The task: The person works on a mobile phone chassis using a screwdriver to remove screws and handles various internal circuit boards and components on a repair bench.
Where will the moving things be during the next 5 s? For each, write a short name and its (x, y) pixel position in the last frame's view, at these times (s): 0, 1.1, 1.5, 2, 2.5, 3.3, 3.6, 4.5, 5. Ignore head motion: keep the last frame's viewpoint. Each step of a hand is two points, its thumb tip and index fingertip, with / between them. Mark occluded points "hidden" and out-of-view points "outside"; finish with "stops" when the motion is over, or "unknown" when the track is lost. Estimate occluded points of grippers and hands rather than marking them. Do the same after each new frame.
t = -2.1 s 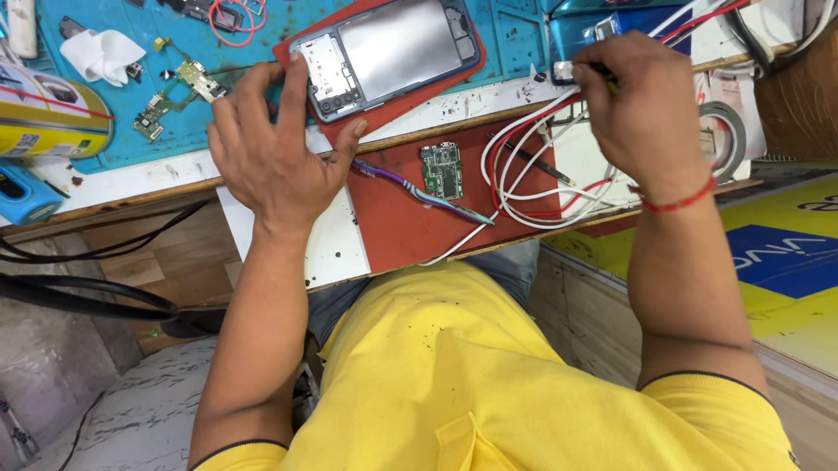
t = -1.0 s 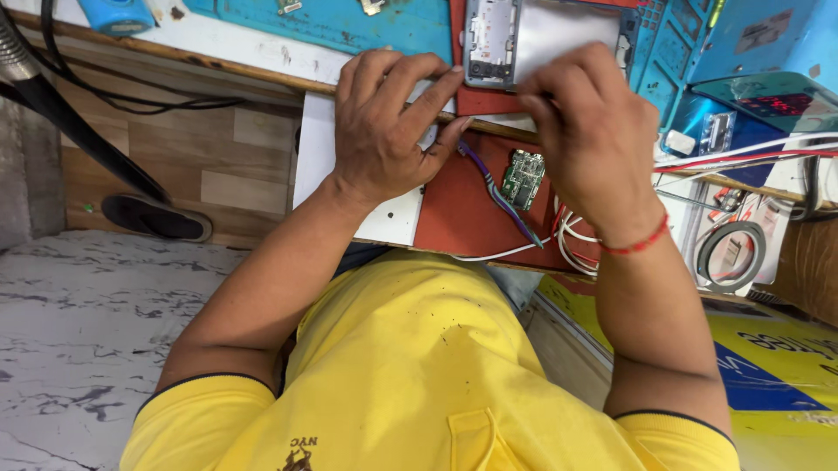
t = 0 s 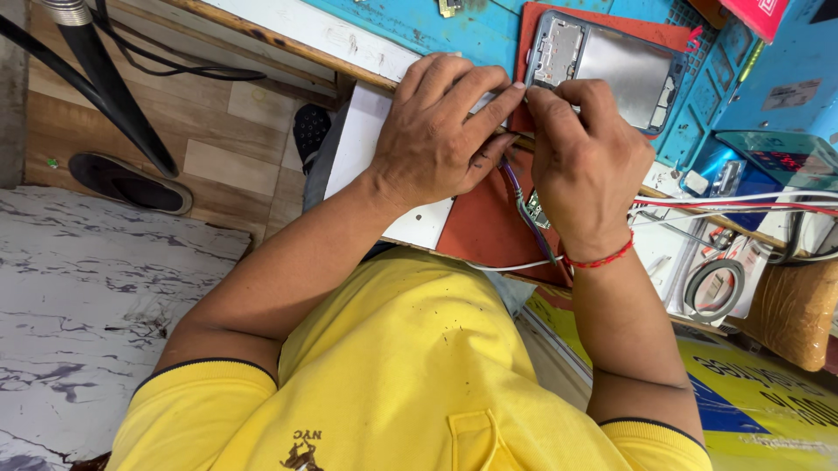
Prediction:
yellow and black screwdriver: hidden (619, 119) (642, 109) (636, 105) (612, 121) (611, 112) (626, 99) (709, 138) hidden
right hand: (545, 110)/(533, 98) (604, 115)/(682, 128) (621, 95)/(715, 115) (614, 92)/(702, 111) (568, 102)/(650, 83) (585, 109)/(607, 92) (587, 107)/(619, 94) (672, 147)/(691, 137) (716, 168)/(717, 158)

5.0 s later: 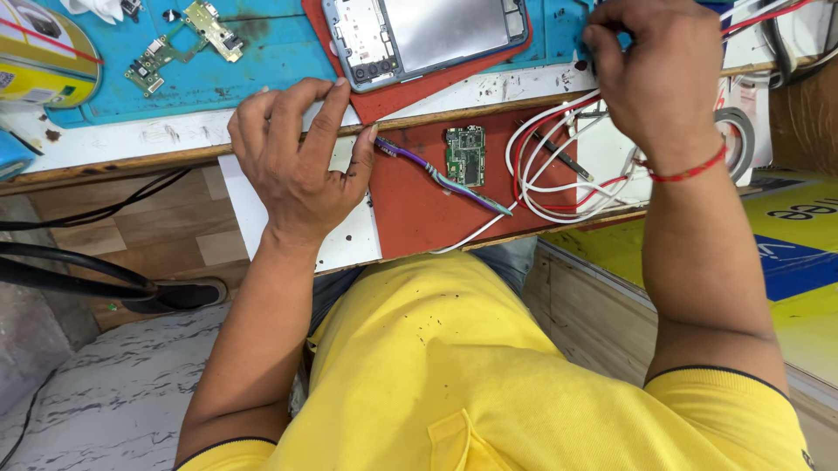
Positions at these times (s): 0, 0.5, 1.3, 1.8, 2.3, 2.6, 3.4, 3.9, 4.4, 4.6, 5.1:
blue-grey phone chassis: (429, 29) (429, 29) (429, 29) (427, 31) (424, 34) (395, 34) stops
red rubber pad: (424, 42) (424, 42) (424, 42) (427, 41) (430, 41) (391, 37) stops
right hand: (607, 41)/(601, 31) (583, 18)/(570, 7) (582, 17)/(585, 12) (547, 41)/(534, 25) (557, 66)/(545, 60) (608, 37)/(610, 33) (530, 46)/(533, 46) (512, 40)/(514, 42) (513, 46)/(508, 40) (518, 44)/(509, 41) (521, 43)/(509, 41)

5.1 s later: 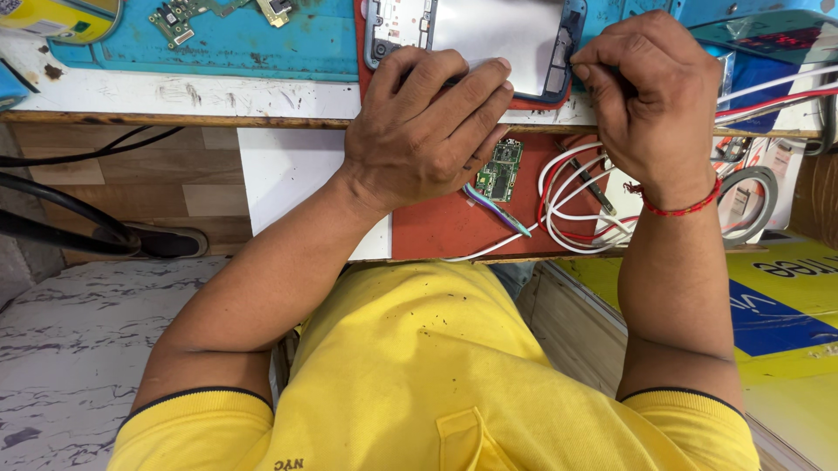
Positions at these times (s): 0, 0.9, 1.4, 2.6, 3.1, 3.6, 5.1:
yellow and black screwdriver: hidden hidden hidden (717, 54) (708, 49) (683, 45) hidden
right hand: (599, 70)/(590, 67) (599, 74)/(585, 76) (594, 86)/(583, 67) (684, 28)/(825, 41) (678, 23)/(810, 33) (698, 47)/(745, 22) unknown

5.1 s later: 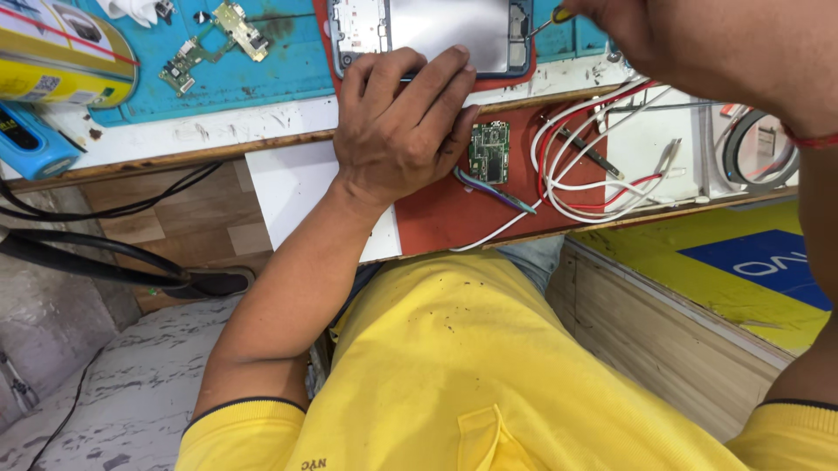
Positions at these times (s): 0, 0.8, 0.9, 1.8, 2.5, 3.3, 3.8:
left hand: (460, 104)/(463, 71) (454, 104)/(459, 73) (455, 105)/(459, 73) (454, 109)/(452, 76) (451, 111)/(450, 80) stops

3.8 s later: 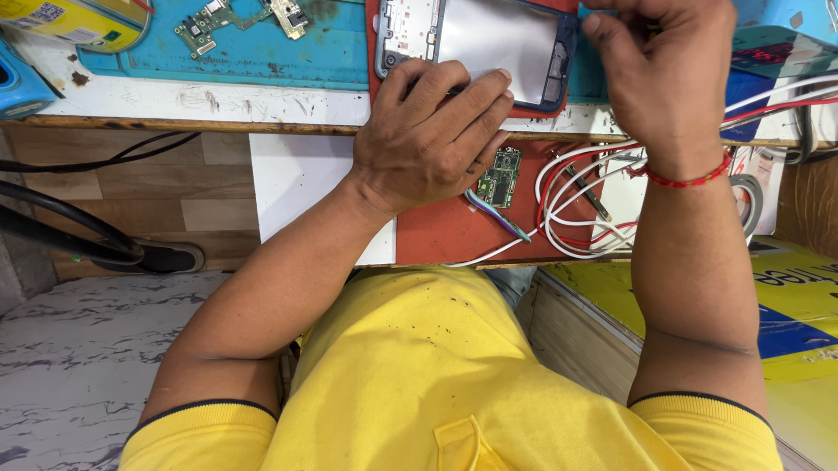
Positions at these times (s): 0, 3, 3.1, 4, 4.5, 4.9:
right hand: (597, 25)/(591, 26) (607, 26)/(590, 19) (607, 26)/(590, 19) (606, 32)/(579, 23) (610, 37)/(574, 19) (605, 39)/(581, 14)

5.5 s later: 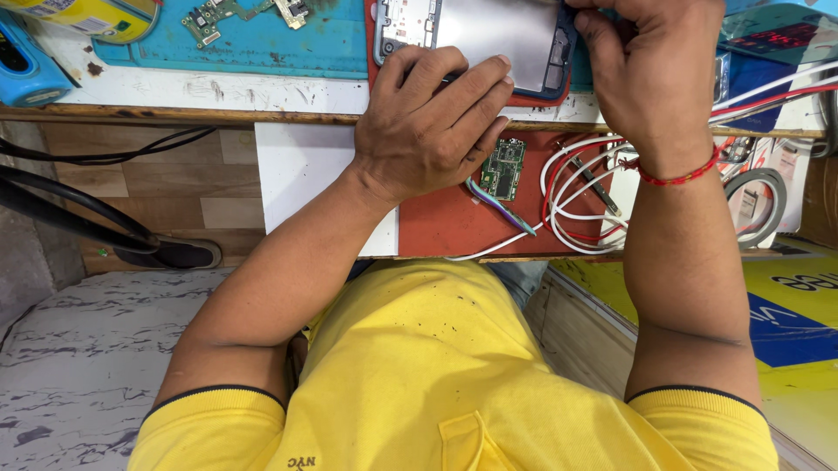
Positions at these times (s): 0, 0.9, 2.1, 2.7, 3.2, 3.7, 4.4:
yellow and black screwdriver: hidden (668, 27) outside outside outside outside outside
left hand: (493, 112)/(498, 82) (493, 113)/(505, 81) (500, 112)/(514, 76) (498, 110)/(514, 76) (497, 110)/(508, 77) (496, 108)/(510, 76) (496, 105)/(502, 74)
right hand: (599, 23)/(580, 6) outside outside outside unknown

